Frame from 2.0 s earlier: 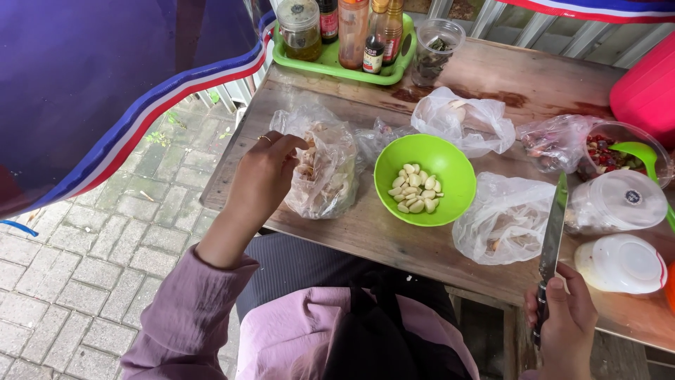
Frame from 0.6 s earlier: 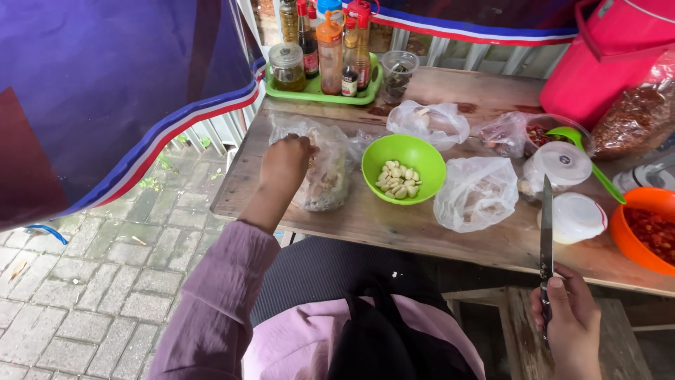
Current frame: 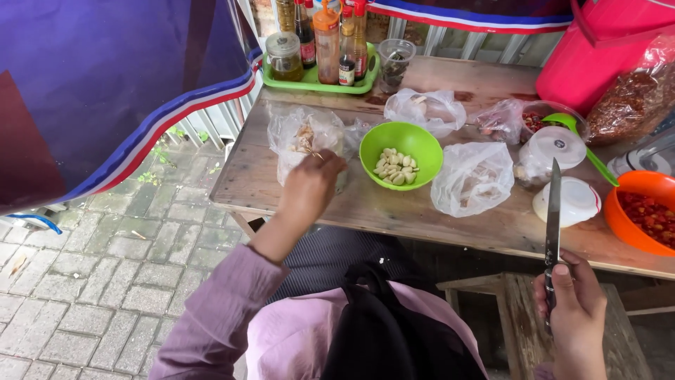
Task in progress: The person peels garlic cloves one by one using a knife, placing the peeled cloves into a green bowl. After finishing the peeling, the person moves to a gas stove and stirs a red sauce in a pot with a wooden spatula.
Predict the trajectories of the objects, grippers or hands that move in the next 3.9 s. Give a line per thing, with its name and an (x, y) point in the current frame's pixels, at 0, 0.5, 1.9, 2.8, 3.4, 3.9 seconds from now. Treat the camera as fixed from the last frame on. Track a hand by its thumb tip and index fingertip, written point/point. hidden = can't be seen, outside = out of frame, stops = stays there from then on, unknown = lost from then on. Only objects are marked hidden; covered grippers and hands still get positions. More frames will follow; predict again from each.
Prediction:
kitchen knife with black handle: (553, 237) (546, 235) (538, 232) (533, 236) (545, 243) (555, 236)
left hand: (336, 164)/(343, 164) (378, 250)/(368, 251) (330, 154)/(328, 160) (400, 134)/(395, 132) (474, 223)/(460, 206) (465, 226)/(465, 209)
right hand: (560, 262)/(554, 258) (553, 261)/(544, 254) (546, 257)/(539, 250) (541, 258)/(534, 252) (554, 261)/(545, 257) (562, 253)/(553, 250)

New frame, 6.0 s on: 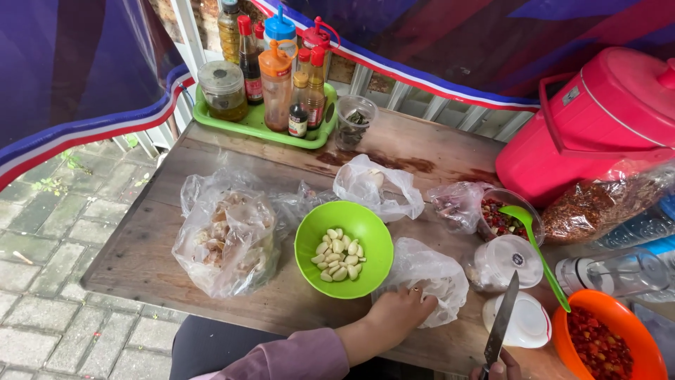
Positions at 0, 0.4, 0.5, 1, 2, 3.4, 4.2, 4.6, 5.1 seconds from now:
kitchen knife with black handle: hidden (505, 338) (503, 337) (482, 320) (323, 220) (335, 215) (335, 226) (332, 217) (357, 212)
garlic clove: hidden hidden (424, 291) (381, 262) (332, 230) (340, 231) (348, 236) (344, 233) (343, 228)
left hand: (405, 309)/(420, 303) (407, 312)/(414, 309) (407, 310)/(414, 307) (394, 269)/(393, 262) (339, 232)/(336, 229) (345, 234)/(340, 234) (342, 247)/(340, 243) (343, 236)/(341, 238) (345, 230)/(344, 226)

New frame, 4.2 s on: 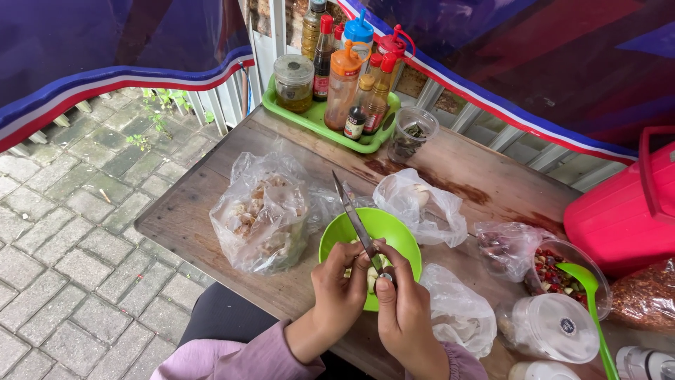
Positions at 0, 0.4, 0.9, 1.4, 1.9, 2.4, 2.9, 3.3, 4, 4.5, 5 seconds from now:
kitchen knife with black handle: (362, 232) (362, 222) (388, 224) (395, 222) (405, 219) (384, 215) (379, 222) (383, 223) (371, 239) (377, 228) (384, 231)
garlic clove: (373, 246) (370, 242) (371, 237) (371, 235) (366, 229) (362, 226) (371, 232) (377, 237) (371, 249) (370, 239) (370, 246)
left hand: (364, 255)/(363, 251) (368, 245)/(366, 246) (371, 240)/(373, 235) (370, 240)/(373, 228) (358, 229)/(370, 228) (352, 225)/(363, 217) (363, 235)/(369, 225) (369, 241)/(377, 231) (368, 250)/(370, 243) (362, 240)/(365, 232) (372, 252)/(371, 239)
right hand: (384, 279)/(382, 245) (380, 267)/(376, 244) (401, 251)/(380, 243) (407, 242)/(387, 256) (417, 237)/(409, 262) (403, 239)/(392, 238) (400, 256)/(388, 225) (403, 262)/(389, 237) (393, 277)/(381, 247) (393, 260)/(381, 242) (403, 263)/(385, 248)

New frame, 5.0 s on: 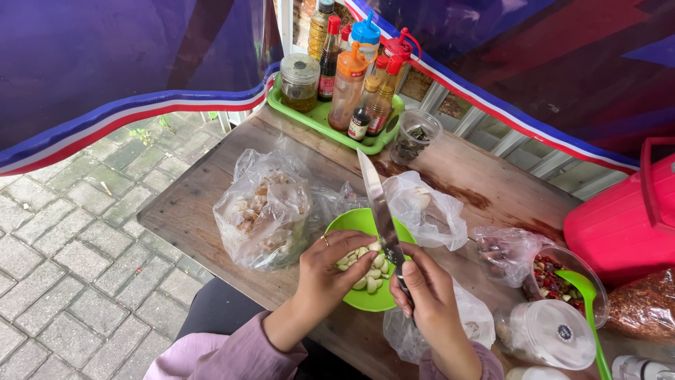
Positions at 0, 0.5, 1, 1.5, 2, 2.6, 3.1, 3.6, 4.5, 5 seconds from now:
kitchen knife with black handle: (387, 232) (395, 228) (397, 229) (401, 227) (421, 218) (422, 215) (423, 215) (429, 216) (437, 218) (439, 219)
garlic clove: (373, 247) (359, 231) (360, 235) (343, 245) hidden hidden hidden hidden hidden hidden
left hand: (374, 253)/(374, 240) (352, 236)/(362, 225) (354, 237)/(362, 229) (346, 244)/(357, 243) (369, 268)/(366, 259) (361, 265)/(364, 265) (366, 267)/(368, 265) (361, 265)/(360, 261) (259, 177)/(276, 184) (237, 194)/(241, 196)
right hand: (405, 265)/(388, 250) (414, 255)/(396, 239) (415, 253)/(395, 244) (421, 246)/(398, 238) (440, 239)/(418, 230) (441, 240)/(420, 227) (442, 240)/(420, 229) (446, 239)/(423, 228) (450, 235)/(428, 225) (451, 237)/(430, 224)

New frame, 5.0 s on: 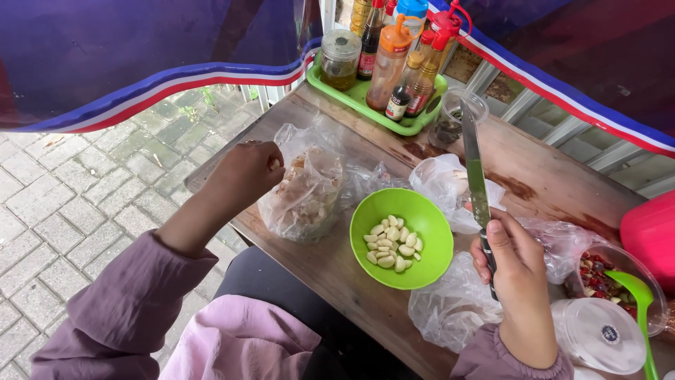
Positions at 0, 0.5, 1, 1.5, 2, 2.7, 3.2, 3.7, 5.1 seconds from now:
kitchen knife with black handle: (480, 203) (450, 204) (381, 237) (368, 248) (367, 243) (410, 223) (416, 217) (397, 197) (235, 239)
garlic clove: hidden (360, 200) (386, 231) (388, 243) (381, 239) (385, 237) (383, 236) (303, 221) (266, 234)
left hand: (276, 166)/(280, 169) (358, 205)/(366, 197) (382, 242)/(389, 230) (390, 254)/(388, 242) (387, 253)/(384, 241) (376, 240)/(388, 222) (374, 236)/(389, 225) (296, 225)/(308, 209) (261, 240)/(265, 227)
right hand: (492, 221)/(469, 208) (464, 235)/(458, 204) (415, 281)/(409, 238) (406, 289)/(401, 246) (402, 287)/(398, 247) (428, 250)/(402, 265) (432, 247)/(413, 267) (409, 223)/(385, 216) (250, 276)/(264, 232)

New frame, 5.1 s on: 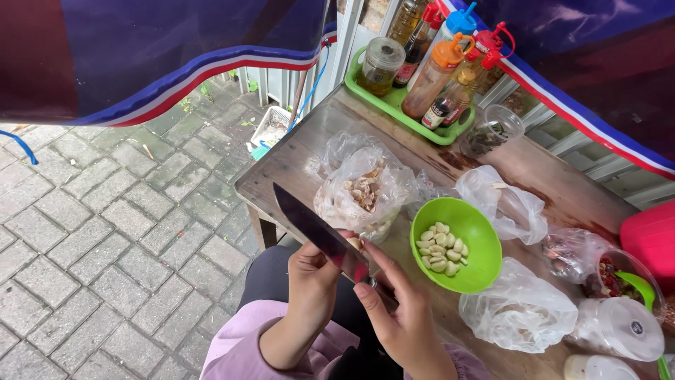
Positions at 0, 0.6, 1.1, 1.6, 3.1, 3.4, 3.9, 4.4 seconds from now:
kitchen knife with black handle: (337, 250) (333, 244) (377, 223) hidden (373, 172) (359, 188) (305, 264) (302, 261)
garlic clove: (353, 243) (349, 245) (349, 243) (329, 229) (315, 234) (319, 235) (325, 251) (324, 251)
left hand: (350, 249)/(351, 236) (348, 254)/(350, 244) (344, 249)/(345, 232) (329, 237)/(330, 221) (310, 242)/(313, 223) (310, 239)/(317, 222) (314, 264)/(311, 229) (317, 272)/(307, 236)
right hand: (360, 286)/(364, 243) (360, 283)/(365, 247) (394, 256)/(375, 231) (384, 181)/(379, 176) (392, 190)/(386, 175) (381, 222)/(378, 192) (340, 298)/(342, 249) (341, 300)/(334, 257)

